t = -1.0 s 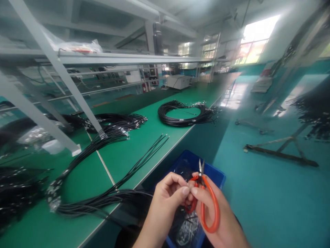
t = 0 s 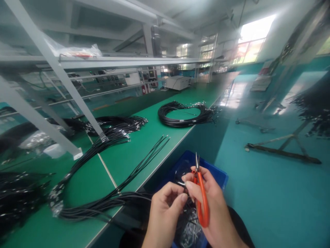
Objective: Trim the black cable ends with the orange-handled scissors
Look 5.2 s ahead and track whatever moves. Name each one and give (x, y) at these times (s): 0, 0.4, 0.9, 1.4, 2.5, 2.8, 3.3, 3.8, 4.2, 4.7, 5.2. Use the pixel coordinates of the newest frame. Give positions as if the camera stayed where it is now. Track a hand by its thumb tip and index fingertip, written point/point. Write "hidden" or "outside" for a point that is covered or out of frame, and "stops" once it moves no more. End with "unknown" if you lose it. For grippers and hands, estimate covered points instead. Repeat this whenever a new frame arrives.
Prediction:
orange-handled scissors: (201, 185) (198, 193) (190, 196) hidden (192, 200) (193, 198) (207, 190) (210, 185) (208, 189) (204, 198) (203, 195)
black cable: (185, 188) (184, 186) (183, 188) (176, 179) (178, 180) (180, 181) (185, 182) (194, 186) (189, 185) (183, 184) (182, 185)
left hand: (189, 194)/(187, 200) (186, 191)/(184, 197) (186, 192)/(184, 201) (179, 183)/(177, 185) (179, 184)/(181, 185) (180, 184)/(182, 188) (183, 184)/(184, 189) (189, 189)/(191, 199) (186, 188)/(185, 195) (184, 186)/(179, 190) (183, 187)/(179, 192)
right hand: (186, 179)/(194, 169) (191, 186)/(195, 175) (192, 191)/(186, 182) unknown

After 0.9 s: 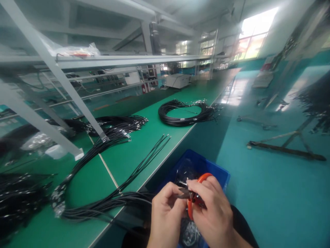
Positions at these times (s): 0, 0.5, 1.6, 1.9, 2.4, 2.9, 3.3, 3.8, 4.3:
orange-handled scissors: (192, 197) hidden (194, 201) (195, 198) (209, 190) (212, 185) (210, 189) (207, 198) (205, 195)
black cable: (185, 189) (177, 179) (180, 180) (181, 181) (186, 181) (195, 186) (191, 184) (184, 184) (184, 185)
left hand: (188, 193)/(186, 201) (180, 183)/(179, 185) (181, 184)/(182, 185) (181, 184)/(184, 188) (185, 184)/(186, 189) (191, 189)/(193, 199) (187, 187)/(187, 194) (186, 186)/(181, 190) (185, 187)/(180, 192)

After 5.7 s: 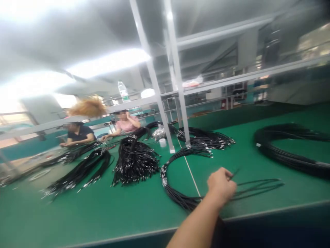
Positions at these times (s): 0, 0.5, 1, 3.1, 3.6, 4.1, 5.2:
black cable: (232, 176) (278, 216) outside hidden outside outside outside

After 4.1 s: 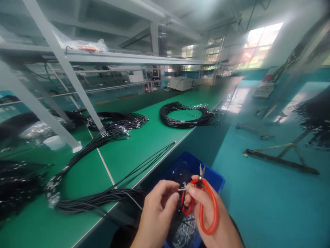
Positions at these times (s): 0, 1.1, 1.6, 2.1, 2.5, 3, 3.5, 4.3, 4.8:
orange-handled scissors: (207, 189) (199, 196) (195, 201) (191, 201) (189, 201) (191, 207) (192, 201) (206, 189) (207, 196)
black cable: (181, 189) (184, 189) (182, 190) (175, 182) (179, 182) (177, 182) (179, 183) (188, 191) (180, 186)
left hand: (180, 194)/(183, 193) (187, 196)/(182, 202) (183, 195)/(180, 201) (178, 186)/(176, 187) (180, 188)/(181, 190) (180, 186)/(178, 187) (181, 187)/(180, 190) (183, 192)/(186, 201) (179, 189)/(176, 195)
right hand: (191, 185)/(194, 179) (189, 188)/(192, 179) (189, 194)/(191, 188) unknown

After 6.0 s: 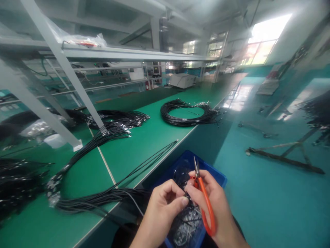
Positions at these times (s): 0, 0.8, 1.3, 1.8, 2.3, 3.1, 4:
orange-handled scissors: (203, 188) (200, 189) (202, 190) (192, 199) (196, 208) (194, 202) hidden
black cable: (187, 196) (182, 193) (183, 191) (183, 194) (171, 187) (171, 188) (176, 187)
left hand: (190, 198)/(182, 203) (183, 197)/(178, 201) (185, 195)/(177, 201) (185, 196)/(178, 202) (169, 191)/(169, 194) (171, 193)/(168, 197) (176, 191)/(173, 193)
right hand: (186, 186)/(192, 175) (186, 190)/(186, 179) (185, 188)/(190, 178) (188, 192)/(189, 182) (196, 221)/(183, 212) (186, 208)/(180, 208) unknown

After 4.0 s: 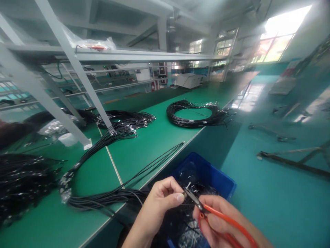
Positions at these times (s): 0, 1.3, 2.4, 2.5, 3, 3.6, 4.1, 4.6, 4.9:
orange-handled scissors: hidden (234, 192) (229, 203) (228, 202) (229, 200) (221, 198) (222, 195) (211, 210) (210, 214)
black cable: hidden (221, 172) (211, 198) (206, 201) (201, 196) (198, 198) (198, 202) (197, 199) (192, 193)
left hand: (185, 197)/(181, 199) (216, 174)/(222, 179) (213, 200)/(207, 203) (207, 199)/(206, 206) (198, 195)/(198, 199) (204, 206)/(201, 209) (200, 207)/(196, 210) (202, 206)/(195, 210) (195, 199)/(190, 205)

